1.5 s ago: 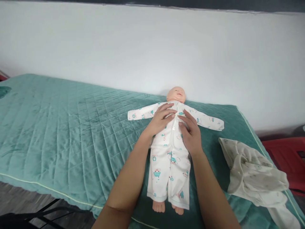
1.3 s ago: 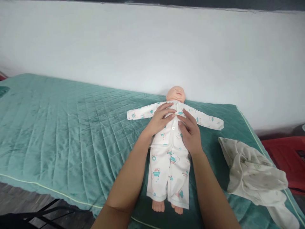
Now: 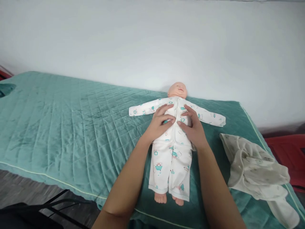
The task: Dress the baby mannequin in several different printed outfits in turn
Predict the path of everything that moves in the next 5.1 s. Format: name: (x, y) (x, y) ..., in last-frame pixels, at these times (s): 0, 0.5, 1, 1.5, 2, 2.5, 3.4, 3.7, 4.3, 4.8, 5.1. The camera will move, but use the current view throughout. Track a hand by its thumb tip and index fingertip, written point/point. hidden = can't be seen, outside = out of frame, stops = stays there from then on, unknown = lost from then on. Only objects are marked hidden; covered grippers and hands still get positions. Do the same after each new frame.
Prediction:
white printed baby shirt: (175, 121) (174, 120) (173, 119) (174, 119) (175, 119) (174, 119) (175, 120) (175, 119) (175, 119) (176, 117) (180, 117)
right hand: (179, 122)/(182, 117) (177, 124)/(181, 116) (177, 123)/(180, 116) (179, 122)/(179, 116) (177, 125)/(178, 115) (176, 124)/(178, 116) (178, 123)/(178, 116) (179, 123)/(175, 115) (181, 122)/(179, 120) (185, 119)/(186, 118) (200, 118)/(202, 115)

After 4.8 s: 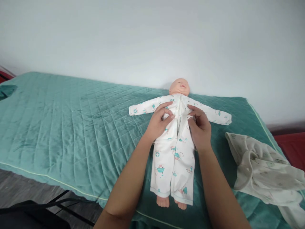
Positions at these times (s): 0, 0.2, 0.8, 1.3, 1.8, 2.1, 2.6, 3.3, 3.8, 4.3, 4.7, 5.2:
white printed baby shirt: (178, 116) (183, 116) (152, 116) (155, 111) (203, 120) (199, 115) (198, 124) (151, 122) (153, 125) (154, 125) (155, 125) (159, 124)
baby mannequin: (176, 132) (176, 132) (176, 132) (176, 132) (176, 132) (176, 132) (176, 132) (176, 132) (174, 127) (175, 124) (180, 125) (184, 127)
left hand: (174, 116)/(172, 117) (172, 114)/(169, 113) (141, 104)/(140, 107) (150, 104)/(150, 100) (143, 115)/(149, 104) (155, 109)/(158, 103) (155, 106)/(158, 98) (147, 106)/(150, 101) (148, 106)/(151, 103) (148, 105)/(150, 101) (146, 105)/(150, 101) (144, 109)/(149, 105)
right hand: (188, 118)/(189, 117) (205, 116)/(207, 114) (200, 117)/(201, 111) (199, 116)/(199, 108) (223, 124)/(221, 112) (201, 118)/(201, 108) (198, 111)/(195, 101) (192, 103)/(188, 94) (151, 109)/(153, 104) (152, 109)/(154, 105) (156, 107)/(153, 102) (163, 104)/(162, 100)

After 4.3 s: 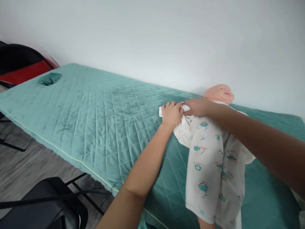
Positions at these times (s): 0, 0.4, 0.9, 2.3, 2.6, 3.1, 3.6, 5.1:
white printed baby shirt: (183, 130) (187, 131) (192, 131) (188, 129) (261, 146) (253, 146) (252, 144) (259, 141)
baby mannequin: (215, 135) (222, 137) (229, 140) (217, 138) (217, 138) (210, 137) (204, 133) (203, 134)
left hand: (181, 108)/(183, 104) (179, 108)/(183, 105) (176, 111)/(181, 108) (175, 110)/(178, 101) (194, 113)/(204, 104) (245, 125)/(242, 122) (236, 122)/(238, 120) (239, 121)/(239, 117)
right hand: (183, 113)/(185, 108) (190, 112)/(186, 106) (201, 109)/(197, 105) (243, 115)/(240, 108) (243, 125)/(240, 117) (249, 124)/(246, 118) (257, 125)/(251, 121) unknown

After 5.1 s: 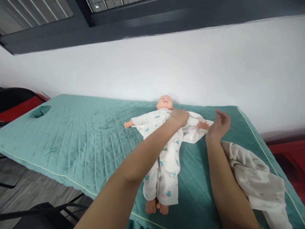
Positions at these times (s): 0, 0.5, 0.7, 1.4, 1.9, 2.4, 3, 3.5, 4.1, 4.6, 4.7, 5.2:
white printed baby pants: (164, 162) (164, 162) (162, 155) (161, 161) (161, 166) (162, 167) (161, 172) (163, 164) (163, 159) (163, 163) stops
left hand: (184, 120)/(187, 117) (161, 121)/(160, 111) (160, 119)/(163, 112) (156, 126)/(159, 124) (159, 127)/(158, 131) (147, 135)/(145, 145) (154, 149)/(151, 143) (157, 141)/(153, 137) (154, 142)/(151, 150) (157, 149)/(155, 148) (157, 148)/(155, 150) (155, 166)/(152, 162)

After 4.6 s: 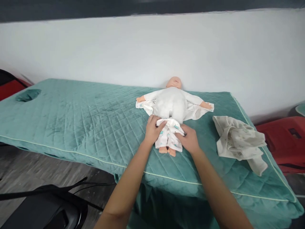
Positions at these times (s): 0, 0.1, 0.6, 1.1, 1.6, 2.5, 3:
white printed baby pants: (169, 134) (169, 134) (170, 133) (169, 134) (169, 139) (172, 179) (165, 168)
left hand: (165, 121)/(162, 122) (165, 121)/(163, 123) (164, 134)/(161, 133) (162, 132)/(161, 128) (170, 157)/(166, 137) (133, 139)/(130, 128) unknown
right hand: (176, 131)/(177, 132) (176, 131)/(177, 132) (177, 128)/(178, 127) (171, 150)/(175, 139) (170, 154)/(174, 142) (183, 195)/(194, 180) unknown

